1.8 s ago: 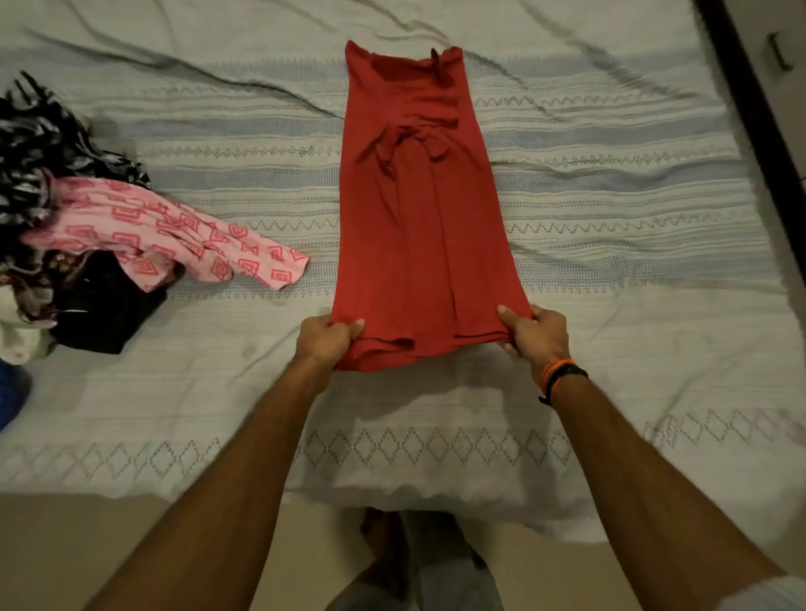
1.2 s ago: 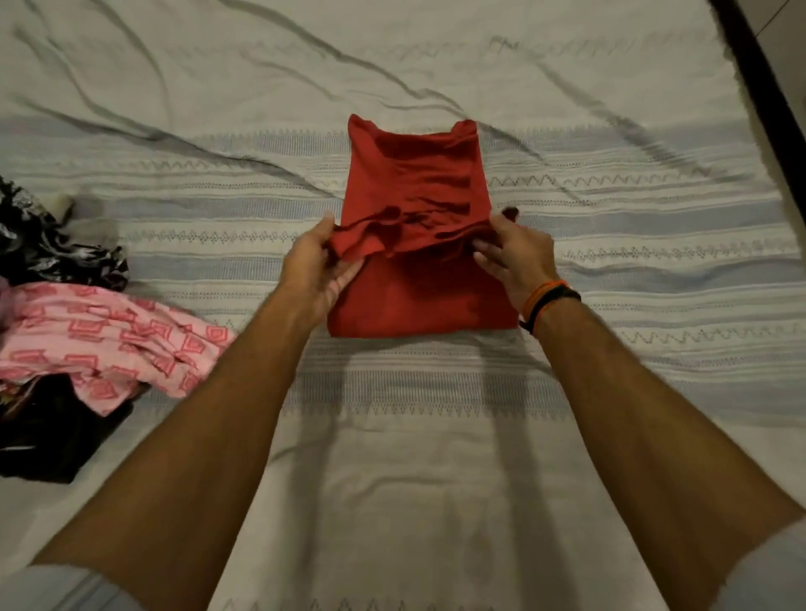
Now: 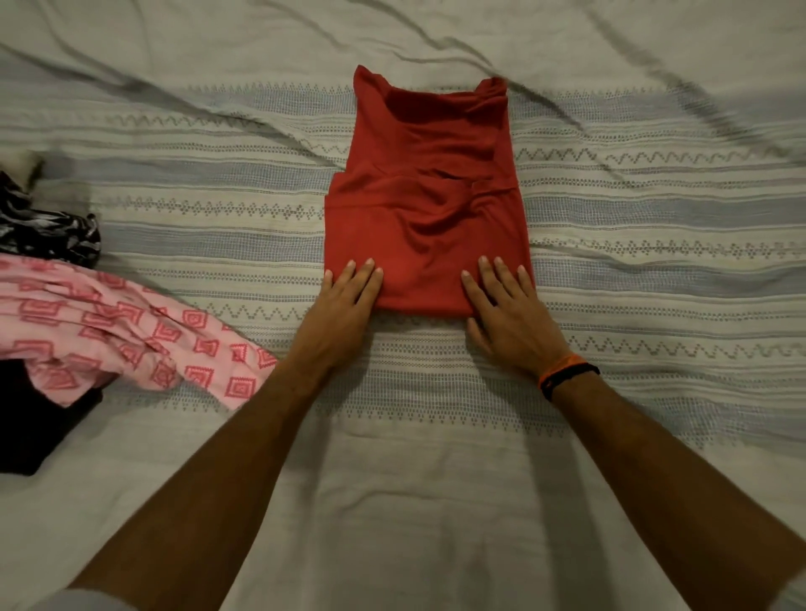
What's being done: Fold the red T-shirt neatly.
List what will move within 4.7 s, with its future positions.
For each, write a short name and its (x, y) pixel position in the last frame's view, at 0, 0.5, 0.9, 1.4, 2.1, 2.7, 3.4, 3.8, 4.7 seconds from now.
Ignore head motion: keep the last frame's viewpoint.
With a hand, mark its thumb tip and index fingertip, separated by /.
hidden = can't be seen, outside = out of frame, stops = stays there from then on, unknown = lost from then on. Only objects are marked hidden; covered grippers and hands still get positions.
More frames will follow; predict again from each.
red T-shirt: (428, 204) (419, 237) (406, 255) (414, 296) (418, 371) (423, 271) (415, 268) (414, 268) (430, 257)
left hand: (360, 314)/(374, 272) (350, 340)/(371, 293) (329, 362)/(360, 311) (335, 411)/(369, 373) (268, 447)/(321, 419) (308, 208)/(294, 192) (399, 296)/(375, 244) (400, 294)/(376, 242) (370, 267)/(370, 276)
right hand: (471, 317)/(472, 281) (504, 334)/(496, 330) (472, 340)/(472, 297) (514, 381)/(502, 369) (561, 423)/(536, 394) (522, 211)/(525, 202) (415, 299)/(460, 235) (415, 297)/(458, 234) (362, 321)/(391, 245)

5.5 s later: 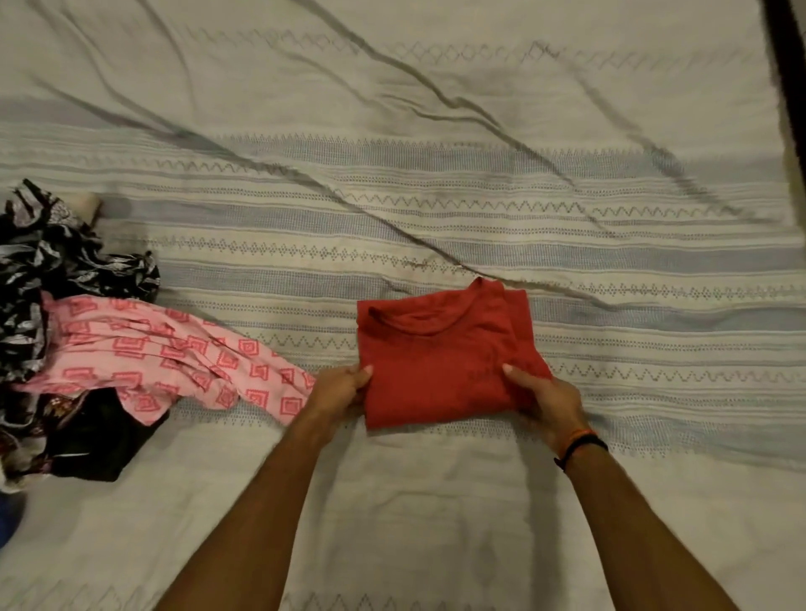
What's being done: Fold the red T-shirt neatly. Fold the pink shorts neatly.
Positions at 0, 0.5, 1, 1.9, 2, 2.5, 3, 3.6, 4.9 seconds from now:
red T-shirt: (447, 358) (448, 356) (590, 394) (761, 391) (764, 391) (778, 398) (778, 398) hidden hidden
pink diamond-print shorts: (157, 357) (157, 357) (157, 357) (157, 357) (157, 357) (157, 357) (157, 357) (171, 356) (15, 266)
bunch of black-and-white patterned clothes: (50, 267) (50, 267) (50, 267) (50, 267) (50, 267) (50, 267) (50, 267) (16, 318) outside
left hand: (378, 371)/(380, 372) (381, 350)/(372, 339) (510, 373)/(500, 348) (672, 423)/(673, 377) (674, 425)/(673, 378) (654, 420)/(629, 373) (424, 422)/(382, 390) (147, 394)/(77, 353) (48, 316)/outside
right hand: (498, 371)/(512, 368) (496, 344)/(509, 340) (654, 386)/(657, 378) (786, 422)/(783, 392) (788, 422)/(784, 392) (763, 415)/(759, 389) (536, 387)/(522, 359) (170, 390)/(166, 330) (59, 316)/(39, 277)

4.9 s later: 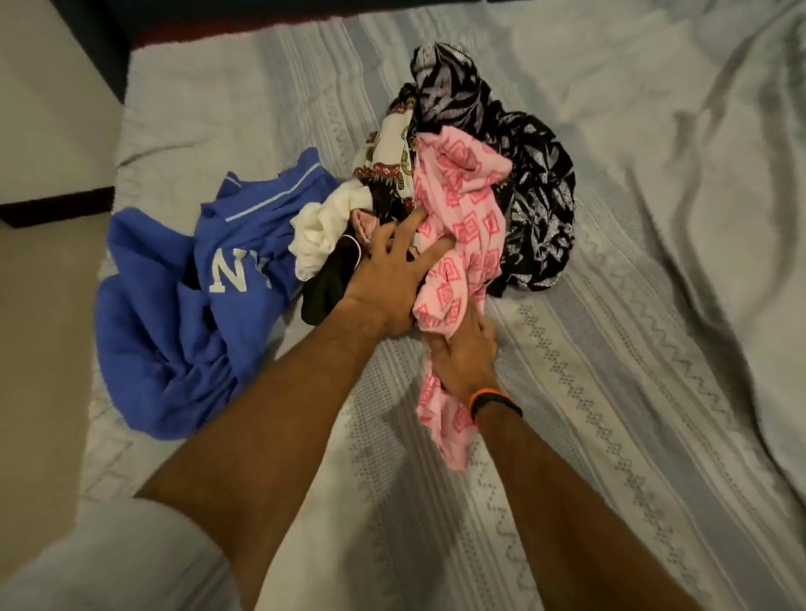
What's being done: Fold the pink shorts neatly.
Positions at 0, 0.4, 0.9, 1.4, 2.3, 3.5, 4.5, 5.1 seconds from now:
pink diamond-print shorts: (456, 258) (448, 257) (412, 388) (369, 607) outside hidden hidden hidden
left hand: (426, 319)/(447, 233) (486, 365)/(456, 270) outside unknown
right hand: (430, 329)/(459, 286) (491, 371)/(482, 326) outside unknown

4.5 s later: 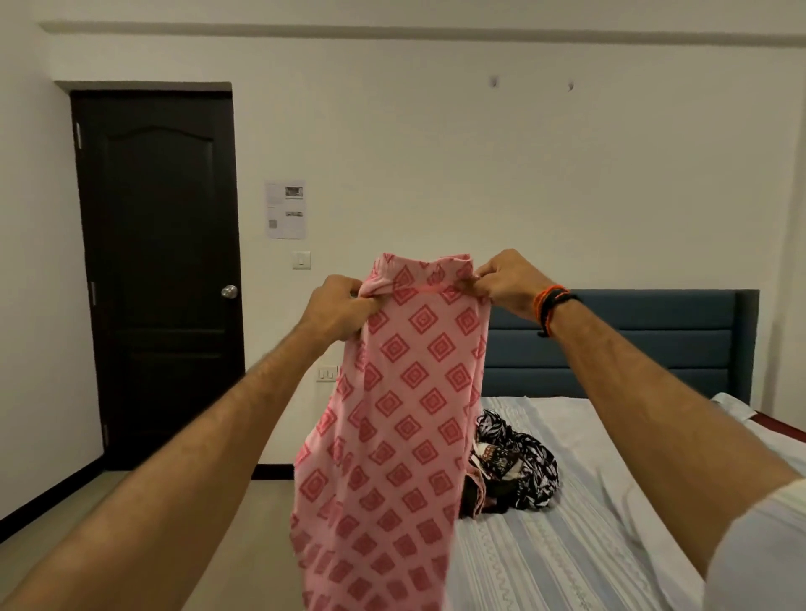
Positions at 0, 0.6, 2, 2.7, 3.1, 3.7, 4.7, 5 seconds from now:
pink diamond-print shorts: (397, 435) (394, 408) (412, 478) outside (408, 591) (402, 597) outside outside
left hand: (382, 292)/(382, 301) (356, 249)/(365, 250) (374, 490)/(376, 482) outside (402, 594)/(376, 563) outside outside outside
right hand: (453, 288)/(477, 303) (452, 228)/(454, 252) (452, 463)/(462, 482) outside (429, 575)/(456, 545) outside outside outside

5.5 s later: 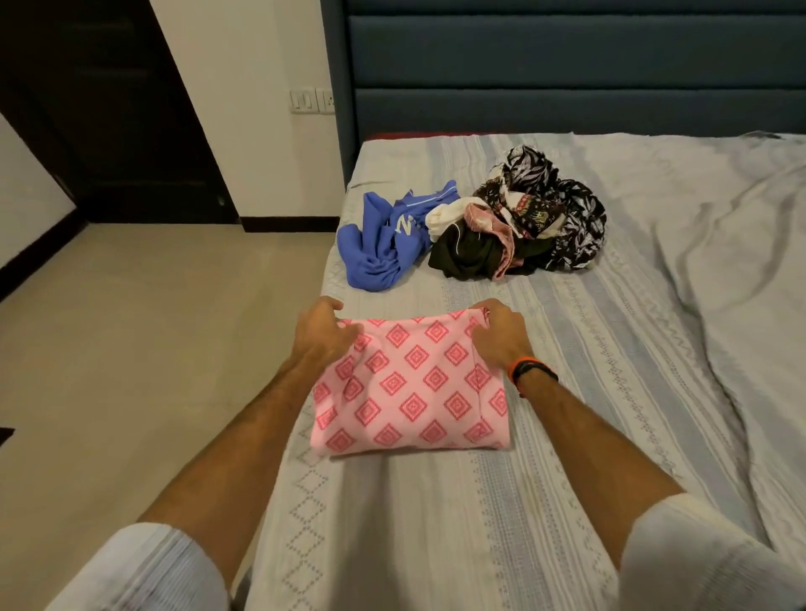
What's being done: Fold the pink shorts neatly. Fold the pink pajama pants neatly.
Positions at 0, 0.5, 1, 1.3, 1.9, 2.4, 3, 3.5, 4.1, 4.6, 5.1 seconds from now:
pink diamond-print shorts: (412, 383) (409, 403) (409, 400) (409, 392) (415, 397) (536, 385) outside outside outside outside hidden
left hand: (358, 324)/(337, 305) (400, 385)/(388, 354) (403, 385)/(389, 355) (381, 394)/(331, 379) (384, 386)/(376, 373) (542, 395)/(525, 365) outside outside outside (523, 330)/(503, 310) (408, 301)/(397, 282)
right hand: (479, 329)/(477, 312) (410, 391)/(423, 352) (412, 389)/(425, 359) (456, 390)/(485, 367) (446, 375)/(454, 369) (646, 398)/(648, 376) outside outside outside (586, 337)/(595, 319) (480, 265)/(488, 251)

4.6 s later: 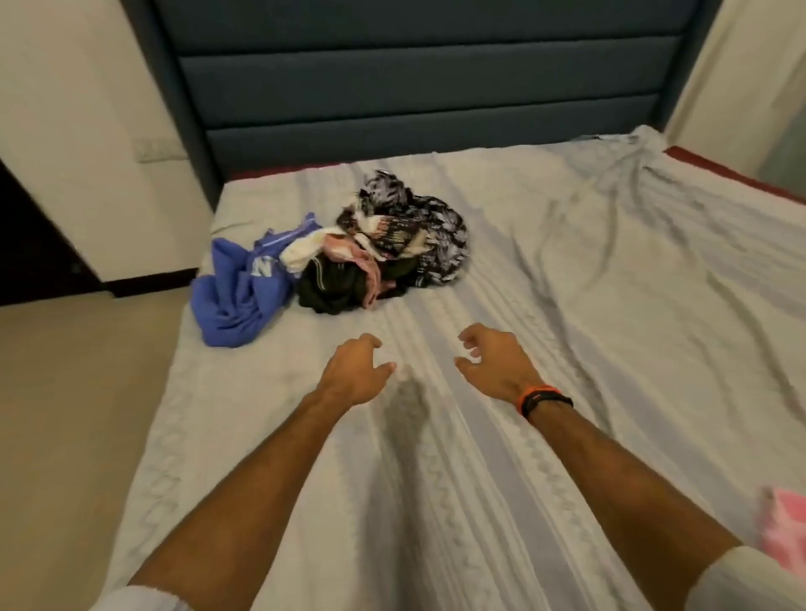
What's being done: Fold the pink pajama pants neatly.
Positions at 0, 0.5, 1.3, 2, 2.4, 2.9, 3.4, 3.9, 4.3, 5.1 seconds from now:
dusty pink pajama pants: (356, 258) (356, 253) (332, 329) (283, 327) (180, 388) (76, 246) (58, 235) (104, 276) (45, 127) (75, 277)
left hand: (388, 360)/(370, 342) (278, 350)/(266, 331) (278, 338)/(310, 267) outside unknown
right hand: (448, 355)/(456, 335) (348, 297)/(357, 281) (277, 331)/(265, 339) outside unknown

